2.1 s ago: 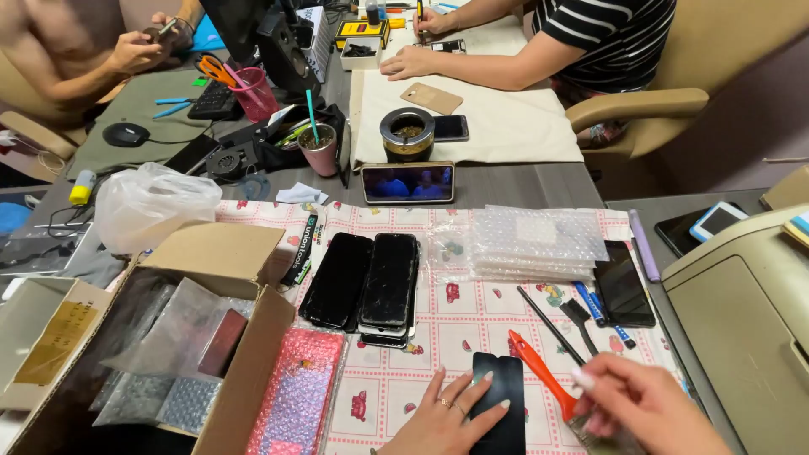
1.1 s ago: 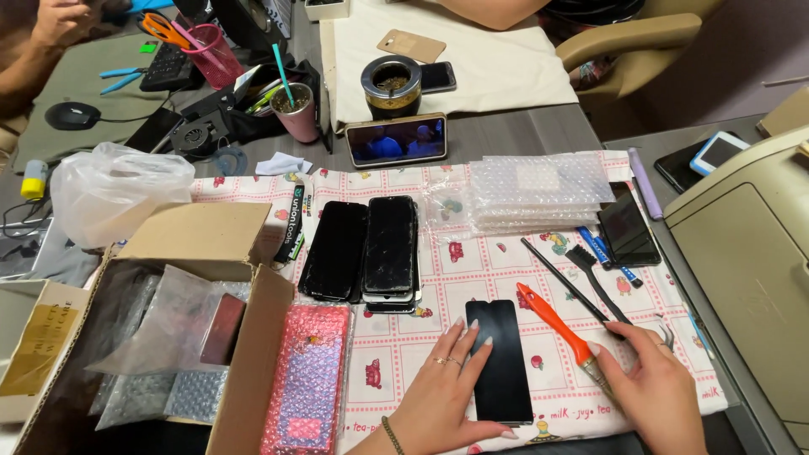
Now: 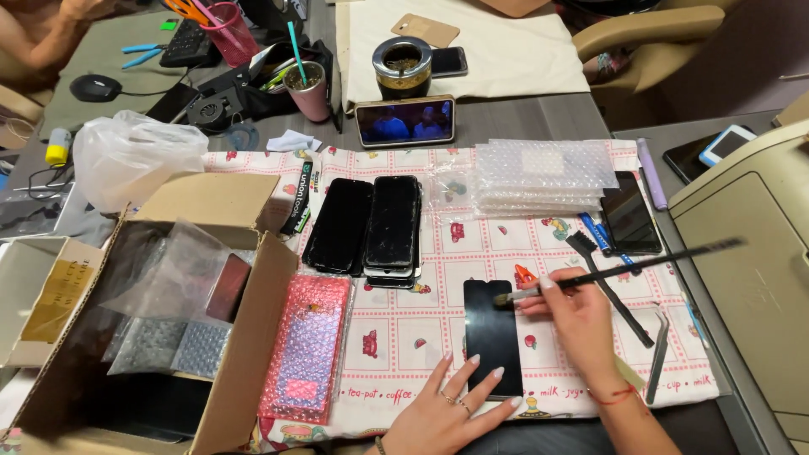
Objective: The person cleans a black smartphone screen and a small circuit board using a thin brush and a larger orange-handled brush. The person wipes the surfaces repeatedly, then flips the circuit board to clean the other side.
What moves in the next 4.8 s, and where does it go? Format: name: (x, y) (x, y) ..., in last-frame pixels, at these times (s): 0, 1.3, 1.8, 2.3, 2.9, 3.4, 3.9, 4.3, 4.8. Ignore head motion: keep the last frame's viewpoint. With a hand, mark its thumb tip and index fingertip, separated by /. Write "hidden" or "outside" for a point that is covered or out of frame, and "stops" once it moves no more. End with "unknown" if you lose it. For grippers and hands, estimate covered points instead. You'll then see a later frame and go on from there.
thin black-handled paintbrush: (619, 270) (559, 269) (562, 263) (570, 251) (574, 280) (574, 272) (548, 267) (541, 279) (560, 283)
right hand: (544, 280)/(544, 283) (504, 291)/(495, 302) (511, 286)/(504, 300) (525, 281)/(522, 299) (519, 279)/(513, 286) (522, 276)/(517, 288) (506, 287)/(502, 298) (492, 302)/(490, 307) (510, 305)/(510, 312)

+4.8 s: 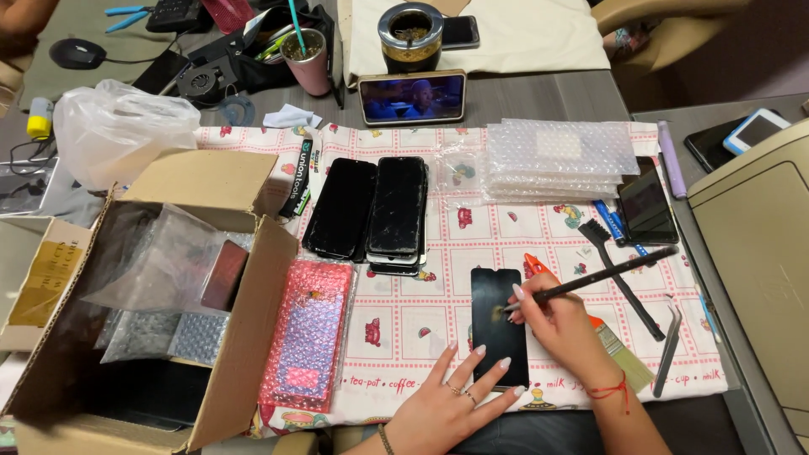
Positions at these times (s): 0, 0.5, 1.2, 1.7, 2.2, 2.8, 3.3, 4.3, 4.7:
thin black-handled paintbrush: (587, 281) (602, 292) (593, 284) (542, 307) (673, 292) (652, 299) (664, 298) (552, 389) (544, 396)
wide orange-handled brush: (593, 322) (593, 322) (593, 322) (593, 322) (593, 322) (586, 314) (615, 301) stops
left hand: (488, 408)/(517, 393) (491, 405)/(518, 394) (490, 408)/(518, 394) (492, 407)/(516, 394) (490, 422)/(487, 386) (481, 392)/(476, 338) (468, 383)/(457, 318) stops
right hand: (521, 295)/(519, 302) (538, 306)/(530, 312) (539, 310)/(539, 325) (517, 351)/(526, 364) (598, 313)/(591, 328) (583, 313)/(571, 327) (628, 308)/(587, 327) (485, 340)/(497, 362) (467, 342)/(483, 358)

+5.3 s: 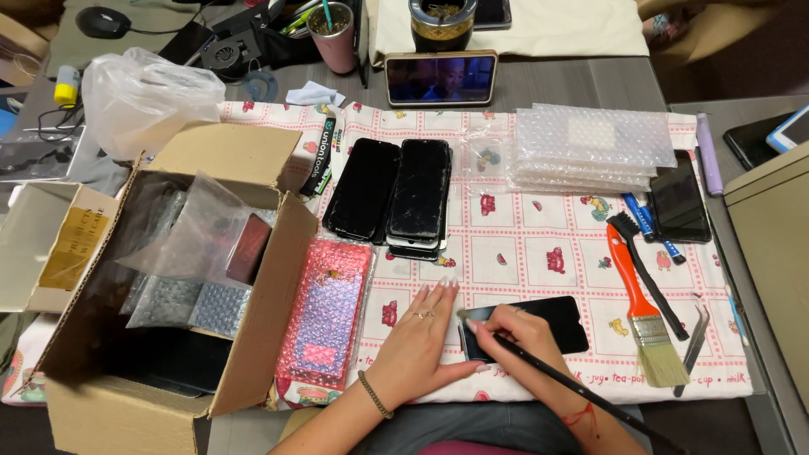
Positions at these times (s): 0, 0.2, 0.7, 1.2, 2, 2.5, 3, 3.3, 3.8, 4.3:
thin black-handled paintbrush: (569, 383) (561, 380) (579, 354) (593, 332) (640, 303) (692, 307) (704, 313) (701, 306) (704, 326) (637, 386)
left hand: (483, 368)/(454, 286) (482, 368)/(448, 284) (481, 367)/(467, 304) stops
right hand: (473, 327)/(492, 342) (480, 318)/(497, 336) (478, 351)/(506, 363) (493, 309)/(512, 324) (534, 330)/(563, 344) (571, 328)/(604, 347) (584, 312)/(611, 335) (588, 328)/(619, 346) (603, 299)/(611, 323) (556, 322)/(562, 345)

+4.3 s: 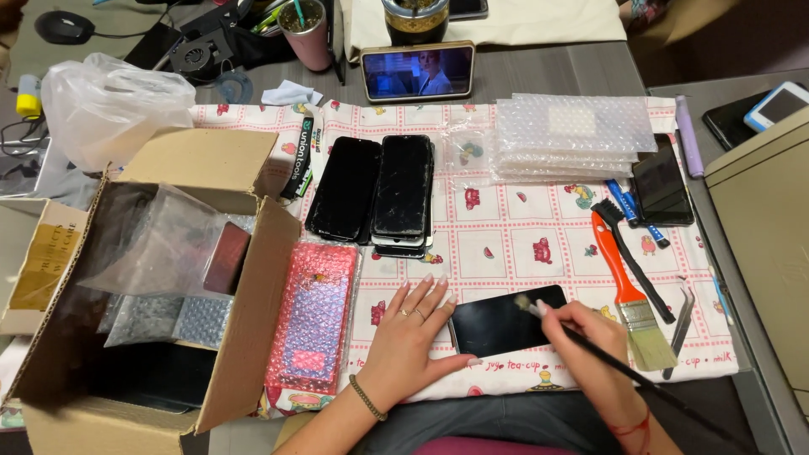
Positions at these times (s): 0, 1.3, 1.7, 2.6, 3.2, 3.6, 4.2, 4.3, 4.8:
thin black-handled paintbrush: (626, 370) (579, 409) (617, 366) (564, 398) (560, 384) (619, 365) (601, 353) (624, 344) (585, 387)
right hand: (543, 311)/(550, 334) (487, 354)/(503, 376) (549, 305)/(559, 332) (467, 341)/(486, 359) (492, 327)/(506, 348) (508, 325)/(525, 347) (493, 337)/(518, 356) (511, 316)/(527, 339) (479, 353)/(501, 370)

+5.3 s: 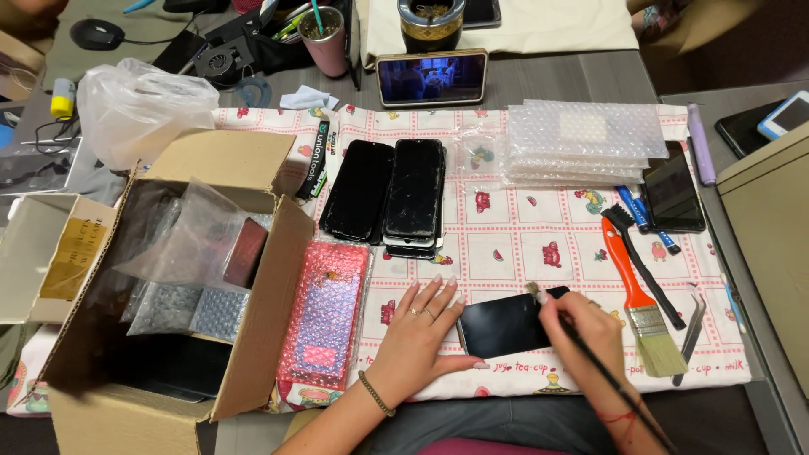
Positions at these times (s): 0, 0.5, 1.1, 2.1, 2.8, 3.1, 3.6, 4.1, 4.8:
thin black-handled paintbrush: (603, 372) (605, 370) (580, 388) (630, 380) (669, 373) (688, 366) (707, 361) (664, 321) (581, 279)
right hand: (548, 302)/(561, 326) (496, 355)/(513, 370) (502, 332)/(511, 348) (518, 345)/(534, 365) (544, 335)/(563, 358) (593, 307)/(601, 329) (614, 336)/(631, 360) (608, 314)/(602, 309) (626, 310)/(639, 280)

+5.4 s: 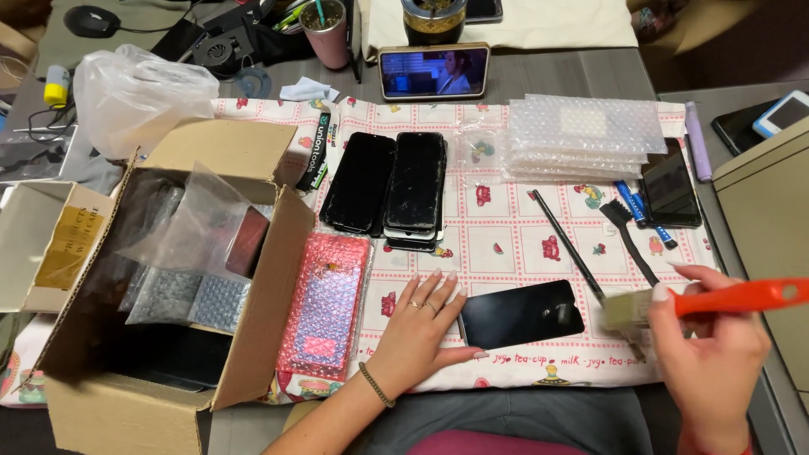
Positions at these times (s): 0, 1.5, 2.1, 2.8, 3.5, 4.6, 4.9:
wide orange-handled brush: (695, 303) (528, 317) (513, 327) (522, 313) (525, 313) (537, 326) (564, 304)
right hand: (667, 294)/(679, 273) (485, 322)/(490, 320) (476, 322)/(484, 317) (485, 300)/(491, 301) (488, 303)/(491, 302) (496, 321)/(498, 319) (520, 293)/(521, 295)

